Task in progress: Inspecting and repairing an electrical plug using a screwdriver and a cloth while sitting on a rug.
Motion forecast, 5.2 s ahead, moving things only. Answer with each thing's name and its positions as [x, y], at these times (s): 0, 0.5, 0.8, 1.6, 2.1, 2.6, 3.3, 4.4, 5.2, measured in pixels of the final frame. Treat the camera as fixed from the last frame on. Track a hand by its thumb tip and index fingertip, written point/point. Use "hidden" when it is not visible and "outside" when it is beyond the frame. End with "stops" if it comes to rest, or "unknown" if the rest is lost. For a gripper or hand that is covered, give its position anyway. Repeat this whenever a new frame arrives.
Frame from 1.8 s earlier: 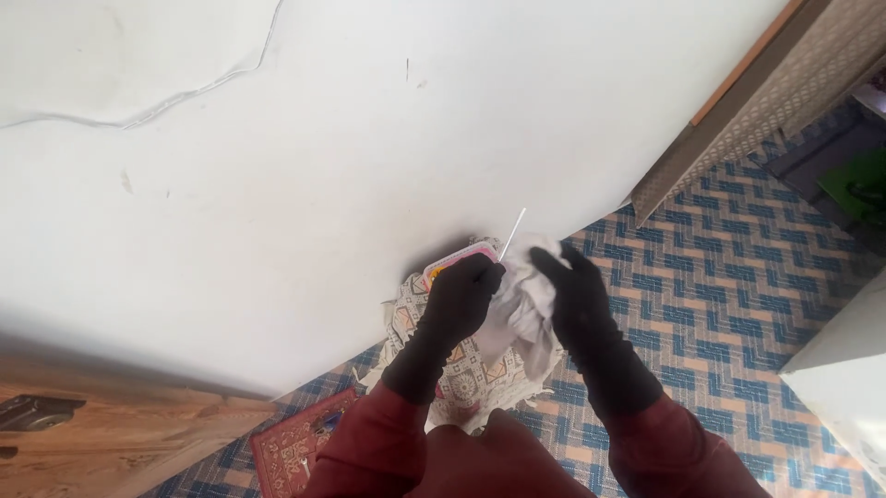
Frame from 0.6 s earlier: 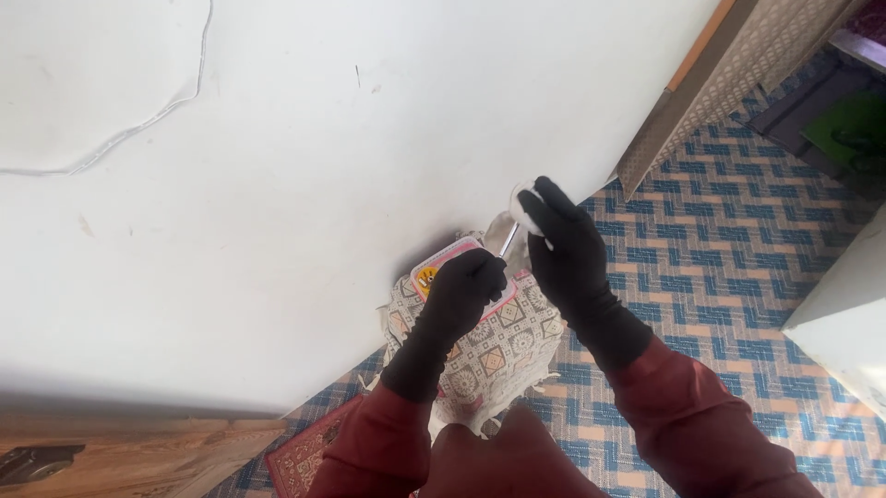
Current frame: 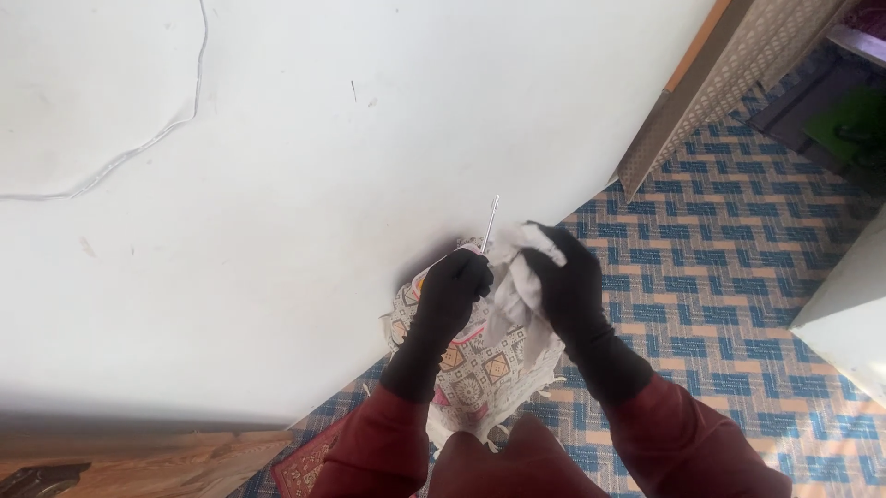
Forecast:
white cloth: [523, 284] [514, 287] [503, 272] [535, 258] [561, 302] [594, 262] [543, 258] [540, 287] [574, 319]
metal screwdriver shaft: [489, 227] [505, 234] [489, 246] [511, 266] [544, 245] [531, 258] hidden hidden [528, 264]
left hand: [478, 265]/[482, 280] [499, 278]/[501, 281] [472, 246]/[461, 240] [495, 265]/[492, 277] [520, 273]/[533, 285] [515, 284]/[526, 299] [548, 289]/[560, 304] [536, 306]/[539, 311] [531, 298]/[534, 307]
right hand: [528, 246]/[521, 241] [500, 256]/[500, 264] [491, 269]/[493, 266] [531, 275]/[526, 259] [556, 261]/[545, 270] [619, 215]/[602, 201] [556, 285]/[541, 277] [553, 290]/[534, 277] [559, 275]/[526, 275]

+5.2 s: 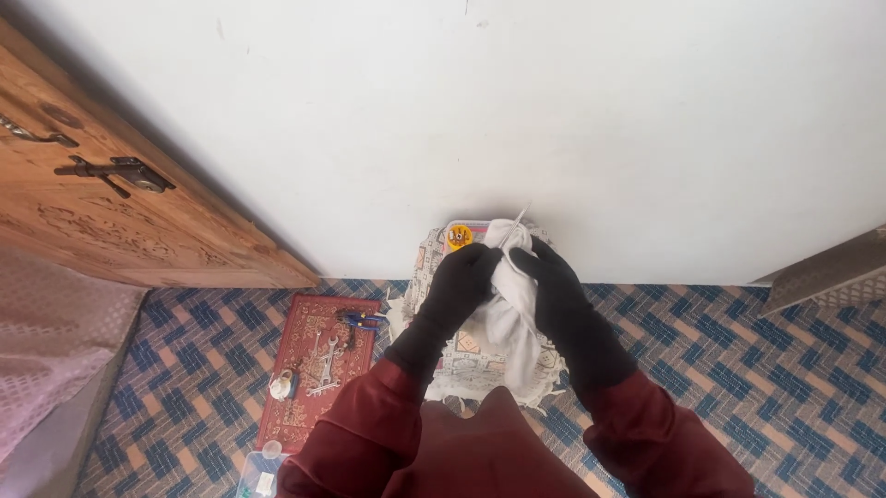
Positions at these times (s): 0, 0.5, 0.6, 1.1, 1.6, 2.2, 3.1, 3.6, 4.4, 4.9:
white cloth: [512, 297] [512, 266] [510, 248] [505, 293] [524, 258] [528, 279] [490, 276] [493, 281] [509, 296] [521, 283]
metal screwdriver shaft: [512, 231] [496, 233] [502, 227] [507, 232] [492, 242] [487, 228] [479, 256] [474, 271] [489, 254] [498, 243]
left hand: [494, 260]/[494, 270] [476, 263]/[479, 275] [477, 268]/[483, 275] [486, 257]/[486, 273] [477, 261]/[470, 273] [462, 257]/[467, 278] [468, 269]/[463, 272] [470, 259]/[460, 263] [492, 262]/[488, 264] [477, 271]/[484, 274]
right hand: [523, 251]/[502, 238] [498, 255]/[494, 228] [483, 277]/[474, 248] [516, 245]/[498, 235] [510, 247]/[505, 222] [540, 237]/[522, 232] [479, 286]/[481, 264] [485, 293]/[490, 273] [500, 256]/[497, 246] [527, 237]/[523, 238]

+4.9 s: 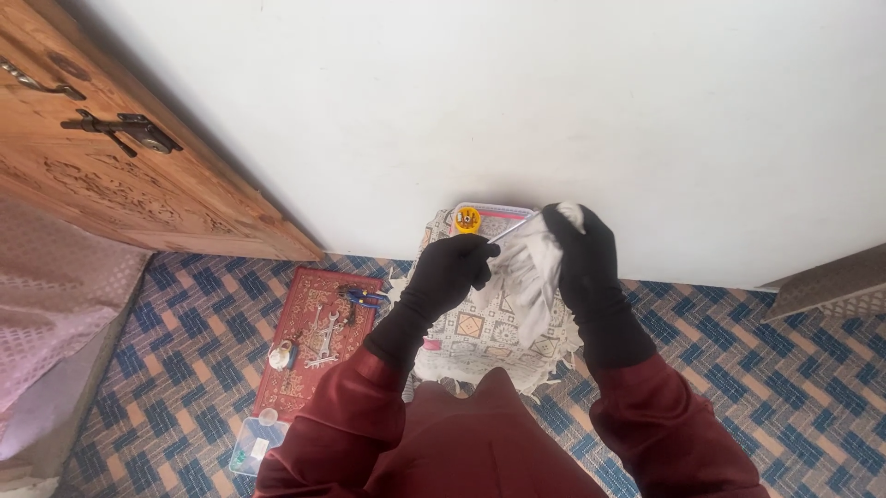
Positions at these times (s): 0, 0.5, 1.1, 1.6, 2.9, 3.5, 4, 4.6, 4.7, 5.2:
white cloth: [533, 270] [502, 257] [516, 276] [526, 265] [458, 303] [423, 263] [400, 277] [401, 283] [402, 302] [353, 321]
metal screwdriver shaft: [512, 228] [529, 209] [502, 201] [479, 193] [544, 219] [537, 267] hidden hidden hidden [406, 176]
yellow screwdriver bit holder: [468, 220] [468, 220] [468, 220] [468, 220] [468, 220] [468, 220] [470, 222] [469, 210] [460, 207] [360, 193]
left hand: [489, 254]/[496, 258] [490, 246]/[495, 258] [492, 263]/[500, 269] [471, 232]/[487, 230] [451, 277]/[445, 286] [404, 245]/[404, 212] [378, 263]/[369, 241] [402, 243]/[389, 233] [428, 240]/[398, 207] [392, 209]/[368, 180]
right hand: [544, 223]/[539, 224] [511, 254]/[496, 228] [518, 236]/[509, 229] [562, 207]/[526, 204] [537, 224]/[529, 217] [533, 251]/[528, 243] [487, 225]/[487, 232] [487, 209]/[486, 211] [481, 206]/[480, 208] [397, 182]/[394, 171]

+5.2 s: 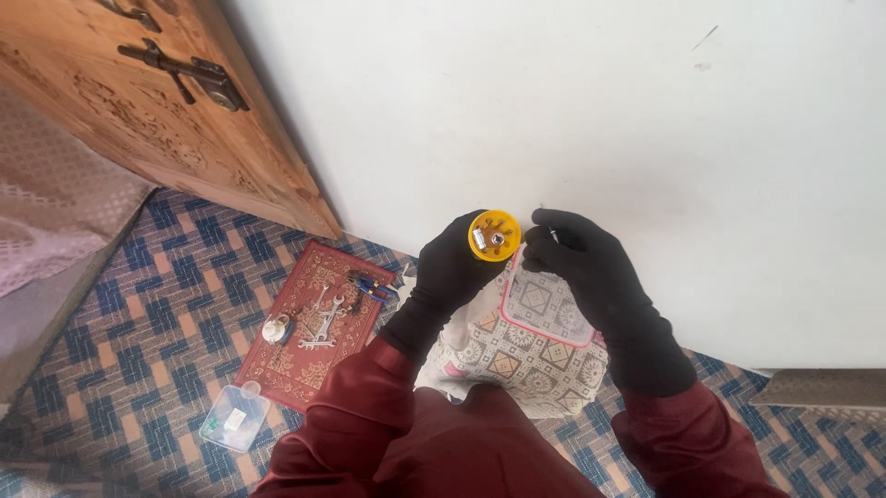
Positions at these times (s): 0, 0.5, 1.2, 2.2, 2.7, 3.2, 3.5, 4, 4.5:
white cloth: [440, 362] [375, 362] [354, 365] [365, 361] [390, 358] [427, 365] [463, 359] [490, 358] [533, 275]
metal screwdriver shaft: [552, 235] [476, 233] [442, 233] [445, 234] hidden hidden hidden hidden hidden
yellow screwdriver bit holder: [494, 237] [399, 238] [380, 242] [398, 241] [441, 243] [505, 263] [544, 278] [623, 290] [617, 303]
left hand: [510, 254]/[492, 217] [435, 251]/[411, 214] [422, 257]/[401, 216] [437, 259]/[418, 216] [471, 262]/[457, 224] [519, 284]/[507, 241] [538, 296]/[536, 252] [556, 295]/[549, 254] [531, 210]/[525, 200]
right hand: [544, 240]/[535, 222] [493, 223]/[472, 222] [426, 235]/[427, 227] [433, 236]/[430, 227] [480, 243]/[486, 222] [532, 269]/[537, 246] [517, 309]/[553, 239] [565, 301]/[608, 260] [570, 310]/[603, 281]

